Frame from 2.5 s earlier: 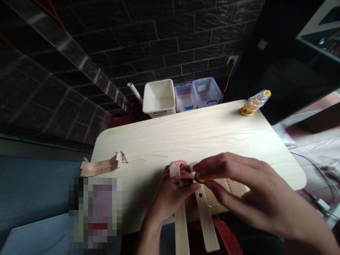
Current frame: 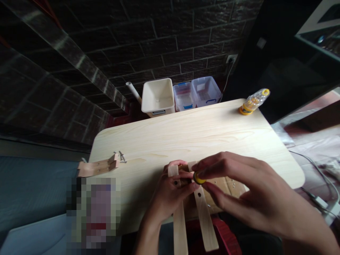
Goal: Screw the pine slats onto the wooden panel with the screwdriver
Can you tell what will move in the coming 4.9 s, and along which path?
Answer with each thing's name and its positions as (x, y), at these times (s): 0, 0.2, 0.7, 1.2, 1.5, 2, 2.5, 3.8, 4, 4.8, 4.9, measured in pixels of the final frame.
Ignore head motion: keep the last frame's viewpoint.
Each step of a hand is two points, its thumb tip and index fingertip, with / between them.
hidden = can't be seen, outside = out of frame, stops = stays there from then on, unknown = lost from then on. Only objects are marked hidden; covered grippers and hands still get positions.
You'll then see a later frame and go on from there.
yellow and black screwdriver: (199, 178) (197, 177) (200, 179) (200, 182) (200, 181) (199, 183) (199, 184) (197, 173) (196, 185) (197, 184) (194, 179)
right hand: (211, 195)/(197, 184) (211, 193)/(193, 186) (210, 195)/(189, 184) (208, 195)/(189, 187) (206, 198)/(191, 187) (205, 199)/(193, 191) (204, 200)/(194, 192) (209, 199)/(193, 196) (209, 199)/(191, 194) (207, 198)/(188, 189) (208, 198)/(189, 190)

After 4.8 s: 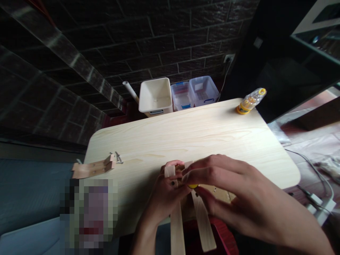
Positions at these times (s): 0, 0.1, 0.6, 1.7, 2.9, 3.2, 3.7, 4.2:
left hand: (193, 182)/(192, 173) (193, 183)/(192, 179) (195, 182)/(193, 177) (194, 183)/(191, 180) stops
right hand: (203, 200)/(183, 190) (203, 200)/(184, 192) (203, 201)/(186, 193) (203, 198)/(190, 195) (205, 199)/(182, 185) (202, 197)/(183, 190) (203, 198)/(182, 190) (205, 199)/(186, 195)

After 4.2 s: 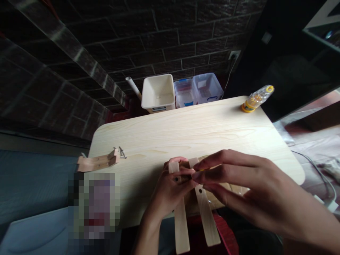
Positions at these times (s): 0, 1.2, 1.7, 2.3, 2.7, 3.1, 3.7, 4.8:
yellow and black screwdriver: (201, 174) (202, 181) (204, 177) stops
right hand: (213, 194)/(194, 189) (213, 197)/(193, 182) (213, 193)/(196, 177) (217, 189)/(197, 178) (215, 192)/(193, 179) (214, 193)/(196, 176) (214, 190)/(193, 174) (215, 187)/(201, 183)

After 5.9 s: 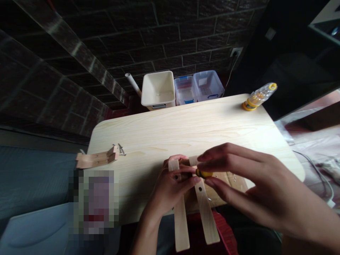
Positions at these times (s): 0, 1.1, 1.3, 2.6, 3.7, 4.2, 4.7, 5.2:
right hand: (215, 188)/(196, 174) (213, 191)/(191, 174) (215, 188)/(193, 175) (217, 189)/(197, 175) (213, 185)/(197, 180) (212, 187)/(197, 176) (211, 185)/(191, 173) (213, 186)/(189, 173)

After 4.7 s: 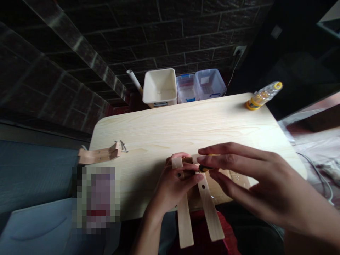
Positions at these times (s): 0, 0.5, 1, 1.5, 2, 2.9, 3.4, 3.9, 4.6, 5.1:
right hand: (218, 182)/(198, 169) (220, 183)/(197, 169) (220, 186)/(201, 178) (221, 184)/(202, 172) (219, 186)/(201, 176) (214, 185)/(203, 175) (217, 187)/(201, 175) (208, 188)/(198, 179) (214, 186)/(193, 175) (215, 187)/(198, 178)

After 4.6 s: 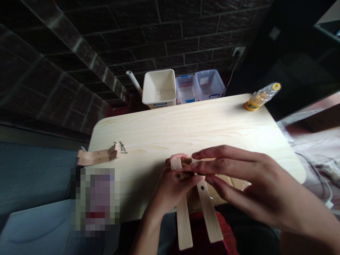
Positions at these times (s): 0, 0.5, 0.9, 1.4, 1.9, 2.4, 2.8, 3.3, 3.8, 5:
yellow and black screwdriver: (201, 173) (204, 175) (206, 175) (208, 173) (207, 172) (207, 172) (205, 173) (205, 173) (205, 171) (207, 175)
right hand: (212, 187)/(191, 176) (213, 188)/(195, 179) (213, 191)/(196, 181) (216, 189)/(198, 176) (219, 187)/(200, 177) (218, 187)/(199, 175) (218, 187)/(199, 180) (212, 185)/(193, 178) (214, 186)/(197, 177) (217, 186)/(202, 183)

